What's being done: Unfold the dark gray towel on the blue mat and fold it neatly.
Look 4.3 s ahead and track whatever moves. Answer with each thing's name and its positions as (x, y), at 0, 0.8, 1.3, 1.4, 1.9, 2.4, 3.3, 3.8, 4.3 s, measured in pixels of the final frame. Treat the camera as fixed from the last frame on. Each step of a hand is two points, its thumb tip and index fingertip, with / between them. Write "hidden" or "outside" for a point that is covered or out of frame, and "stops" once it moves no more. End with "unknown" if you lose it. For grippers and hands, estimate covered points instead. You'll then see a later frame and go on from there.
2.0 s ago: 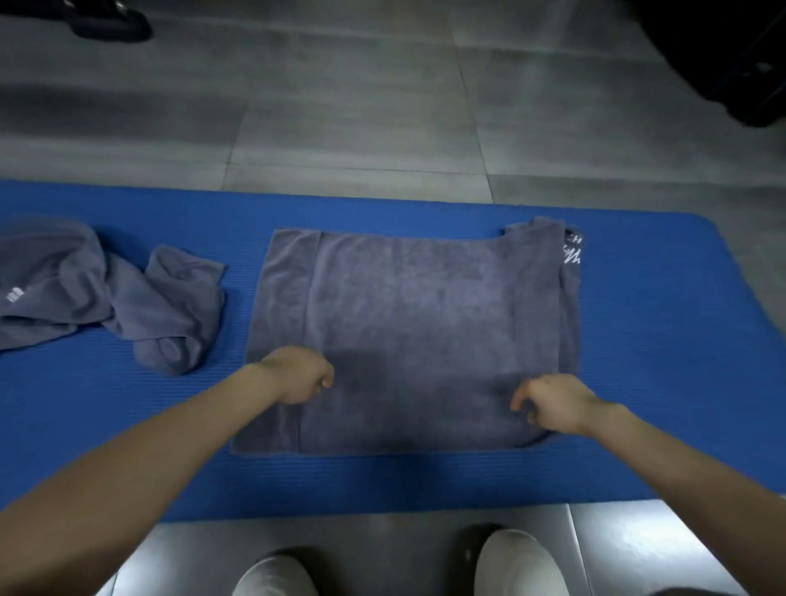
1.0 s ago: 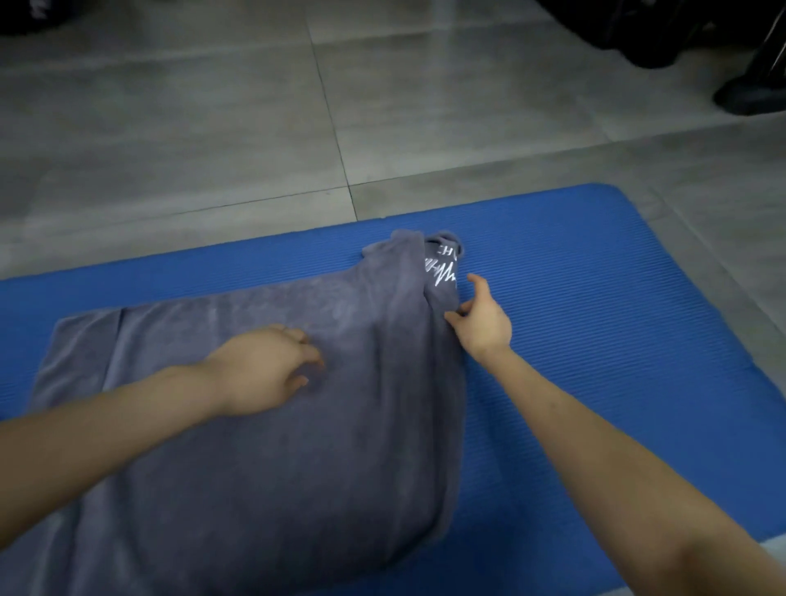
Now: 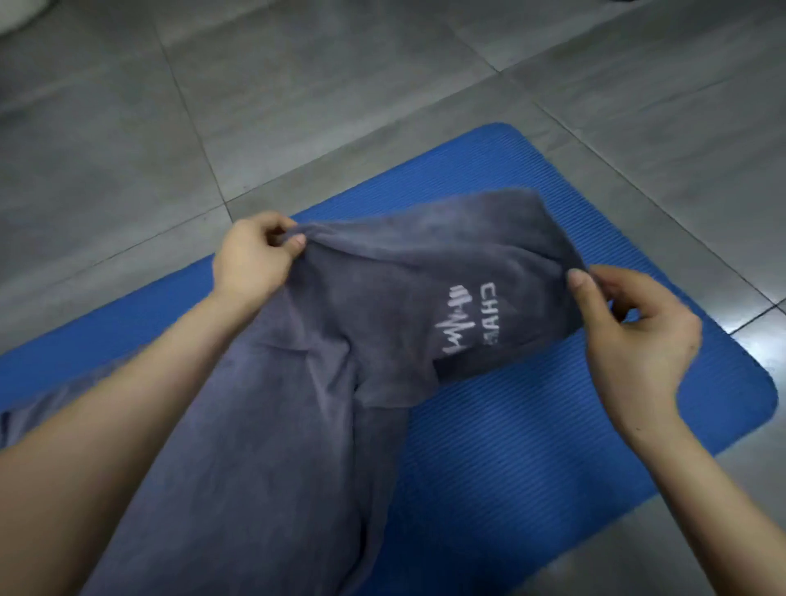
dark gray towel: (289, 418) (281, 349) (406, 390) (412, 368) (395, 387) (326, 373) (304, 386) (313, 399) (336, 386)
left hand: (303, 236)/(304, 236) (500, 262)/(488, 250) (487, 219)/(480, 213) (478, 165)/(470, 159) (485, 268)/(493, 248) (484, 325)/(491, 301) (461, 483)/(448, 469) (428, 525)/(446, 501) outside
right hand: (574, 269)/(569, 276) (562, 364)/(573, 352) (622, 287)/(624, 294) (636, 239)/(630, 246) (614, 318)/(633, 313) (583, 285)/(584, 289) (643, 370)/(665, 352) (687, 385)/(679, 374) (318, 561)/(331, 563)

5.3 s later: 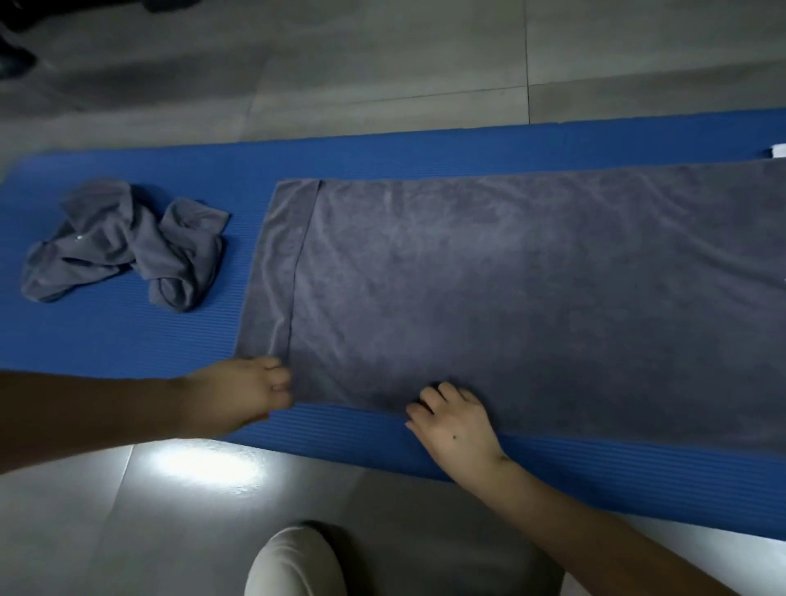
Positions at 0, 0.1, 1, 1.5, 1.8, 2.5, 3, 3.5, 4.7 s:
dark gray towel: (553, 301) (542, 299) (491, 293) (515, 300) (515, 300) (526, 265) (488, 273) (427, 289) (421, 273)
left hand: (258, 428)/(282, 408) (245, 420)/(265, 401) (232, 431)/(262, 400) (328, 359)/(351, 352) (472, 329)/(495, 324) (591, 319)/(614, 323) (497, 298)/(508, 301) (487, 315)/(490, 318) (432, 305)/(426, 299)
right hand: (414, 423)/(424, 422) (395, 422)/(403, 418) (366, 421)/(356, 415) (482, 366)/(486, 371) (720, 388)/(712, 393) outside (574, 320)/(579, 324) (560, 236)/(564, 238) (501, 87)/(500, 98)

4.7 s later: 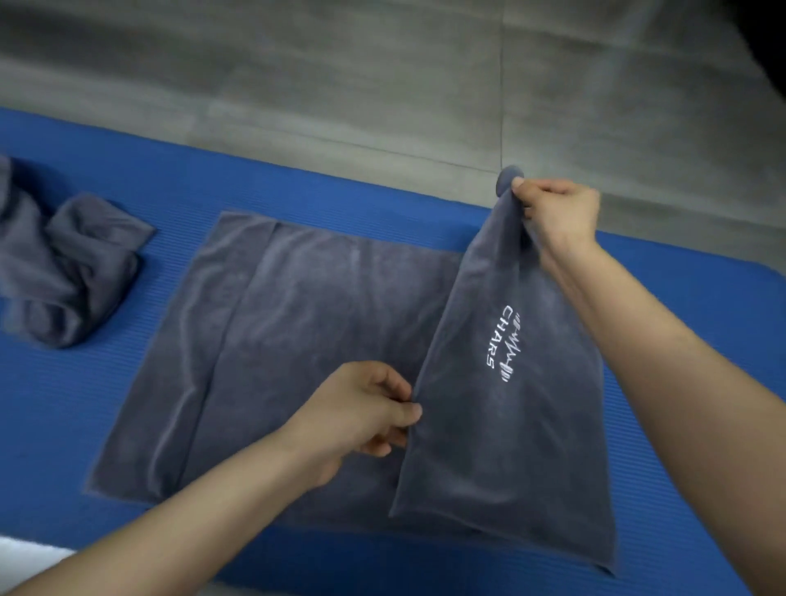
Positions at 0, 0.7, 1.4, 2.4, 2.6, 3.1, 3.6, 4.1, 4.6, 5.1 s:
dark gray towel: (393, 350) (321, 381) (329, 376) (342, 371) (334, 359) (312, 368) (309, 373) (261, 380) (270, 366) (281, 366)
left hand: (419, 408)/(413, 401) (91, 404)/(81, 405) (108, 421)/(100, 420) (203, 365)/(210, 335) (199, 367)/(210, 338) (180, 500)/(181, 492) (223, 515)/(246, 493) (175, 441)/(186, 443) (197, 427)/(193, 429) (222, 432)/(216, 441)
right hand: (506, 180)/(506, 192) (201, 170)/(211, 184) (221, 208)/(240, 210) (227, 210)/(233, 201) (224, 265)/(241, 254) (346, 505)/(357, 500) (457, 510)/(487, 488) (279, 459)/(291, 415) (305, 286)/(309, 265) (309, 237)/(312, 235)

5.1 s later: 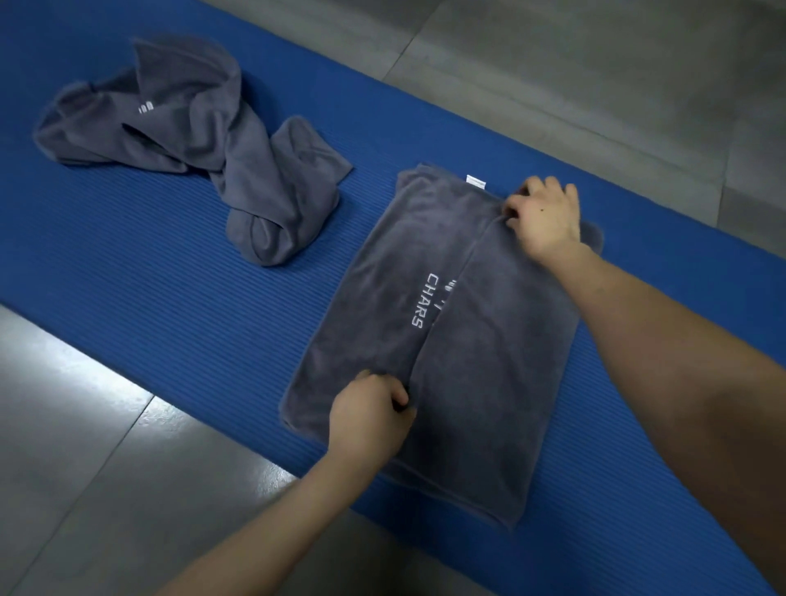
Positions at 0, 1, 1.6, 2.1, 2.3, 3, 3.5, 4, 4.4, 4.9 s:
dark gray towel: (442, 338) (415, 313) (571, 383) (584, 392) (582, 412) (577, 410) (575, 400) (603, 389) (600, 365) outside
left hand: (411, 395)/(404, 401) (449, 412)/(433, 400) (414, 486)/(448, 446) (403, 459)/(439, 444) (419, 463)/(432, 452) (450, 310)/(462, 314) (571, 460)/(557, 417) (615, 398)/(602, 370) (672, 311)/(652, 314) (779, 262)/(738, 209)
right hand: (509, 214)/(507, 212) (526, 226)/(558, 205) (734, 469)/(774, 479) (762, 508)/(754, 494) (774, 548)/(757, 541) (767, 415)/(765, 405) (619, 466)/(617, 431) (653, 380)/(626, 376) (724, 377)/(692, 386) outside

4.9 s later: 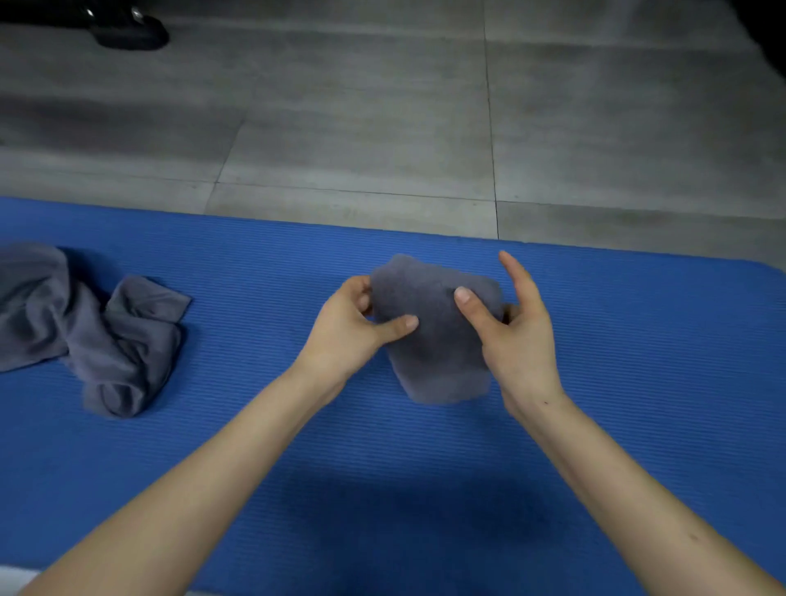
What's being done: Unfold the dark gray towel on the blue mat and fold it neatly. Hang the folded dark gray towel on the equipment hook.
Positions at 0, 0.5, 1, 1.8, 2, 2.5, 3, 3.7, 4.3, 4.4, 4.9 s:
dark gray towel: (436, 326) (612, 80) hidden hidden hidden hidden hidden hidden hidden hidden hidden
left hand: (414, 318)/(392, 284) (519, 90)/outside unknown
right hand: (453, 290)/(496, 246) outside unknown

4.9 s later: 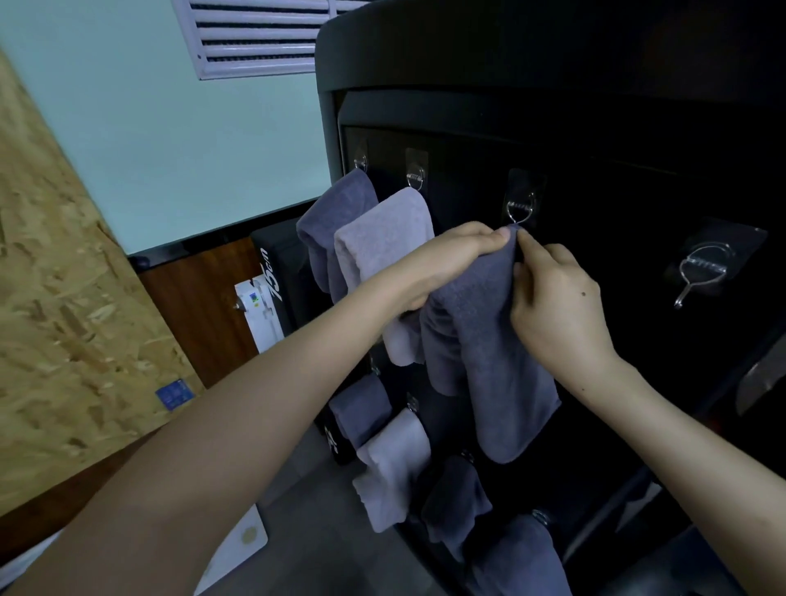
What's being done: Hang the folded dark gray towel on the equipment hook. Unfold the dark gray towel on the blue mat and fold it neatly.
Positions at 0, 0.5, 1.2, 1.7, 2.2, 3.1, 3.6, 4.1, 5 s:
dark gray towel: (489, 338) (501, 327) hidden hidden hidden hidden hidden hidden hidden
left hand: (516, 254)/(477, 272) (332, 275)/(342, 287) unknown
right hand: (516, 261)/(519, 219) (366, 340)/(365, 334) unknown

